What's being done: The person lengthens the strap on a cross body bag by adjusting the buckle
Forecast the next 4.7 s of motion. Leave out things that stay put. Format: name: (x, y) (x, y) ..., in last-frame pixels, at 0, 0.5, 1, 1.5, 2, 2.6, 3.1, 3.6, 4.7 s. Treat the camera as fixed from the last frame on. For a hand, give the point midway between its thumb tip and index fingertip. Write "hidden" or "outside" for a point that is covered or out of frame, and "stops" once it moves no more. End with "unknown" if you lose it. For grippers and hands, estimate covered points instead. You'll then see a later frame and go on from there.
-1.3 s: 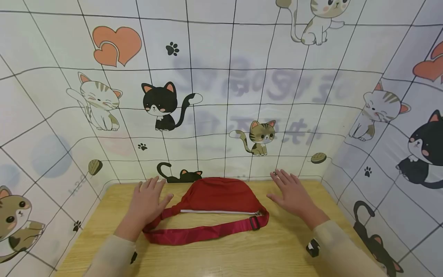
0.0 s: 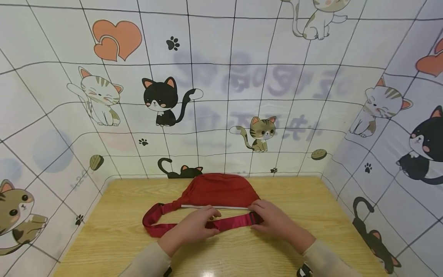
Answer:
left hand: (223, 225) (227, 226) (226, 226) (225, 219) (230, 215) (241, 210) (241, 209) stops
right hand: (252, 218) (254, 219) (253, 218) (254, 212) (252, 209) (249, 208) stops

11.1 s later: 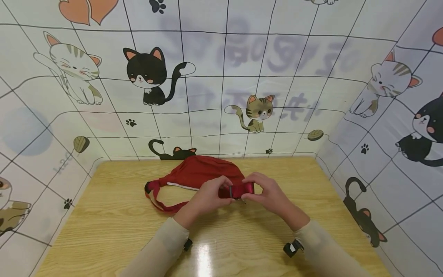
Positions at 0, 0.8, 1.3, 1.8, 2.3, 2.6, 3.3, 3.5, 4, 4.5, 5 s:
right hand: (244, 191) (239, 195) (243, 194) (249, 193) (255, 191) (256, 191) (234, 186) (231, 185) (236, 185) (244, 193) (247, 191)

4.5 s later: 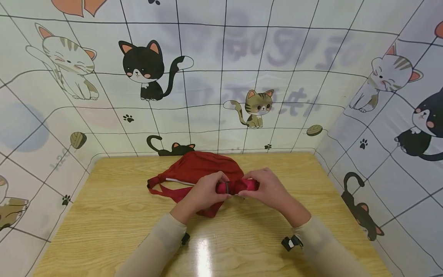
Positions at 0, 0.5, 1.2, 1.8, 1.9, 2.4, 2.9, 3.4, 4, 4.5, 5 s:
left hand: (232, 190) (230, 190) (227, 188) (226, 187) stops
right hand: (243, 189) (246, 187) (254, 175) (249, 186) (248, 186) (245, 186) (240, 186) (238, 188) (240, 188) (243, 190) (236, 193)

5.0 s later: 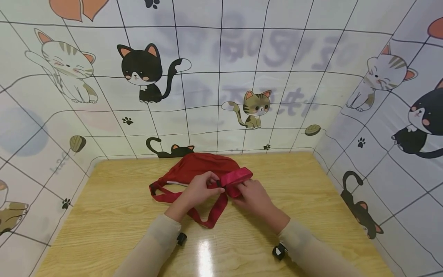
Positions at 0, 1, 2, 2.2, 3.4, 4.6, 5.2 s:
left hand: (224, 186) (221, 186) (219, 184) (217, 184) (215, 185) (209, 182) (209, 183)
right hand: (235, 194) (248, 189) (232, 194) (232, 192) (242, 188) stops

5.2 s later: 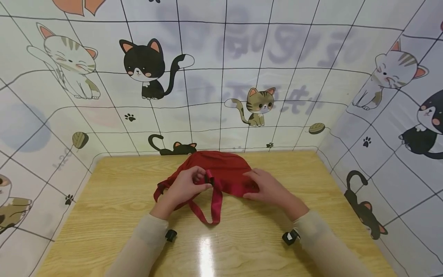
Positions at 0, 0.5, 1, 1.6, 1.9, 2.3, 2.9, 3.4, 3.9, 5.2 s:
left hand: (211, 181) (215, 182) (214, 182) (212, 183) (215, 184) (218, 187) (208, 187) (212, 187) (216, 186) (212, 186)
right hand: (245, 185) (221, 186) (223, 186) (234, 185) (231, 186) (217, 188) (224, 188) (223, 188) stops

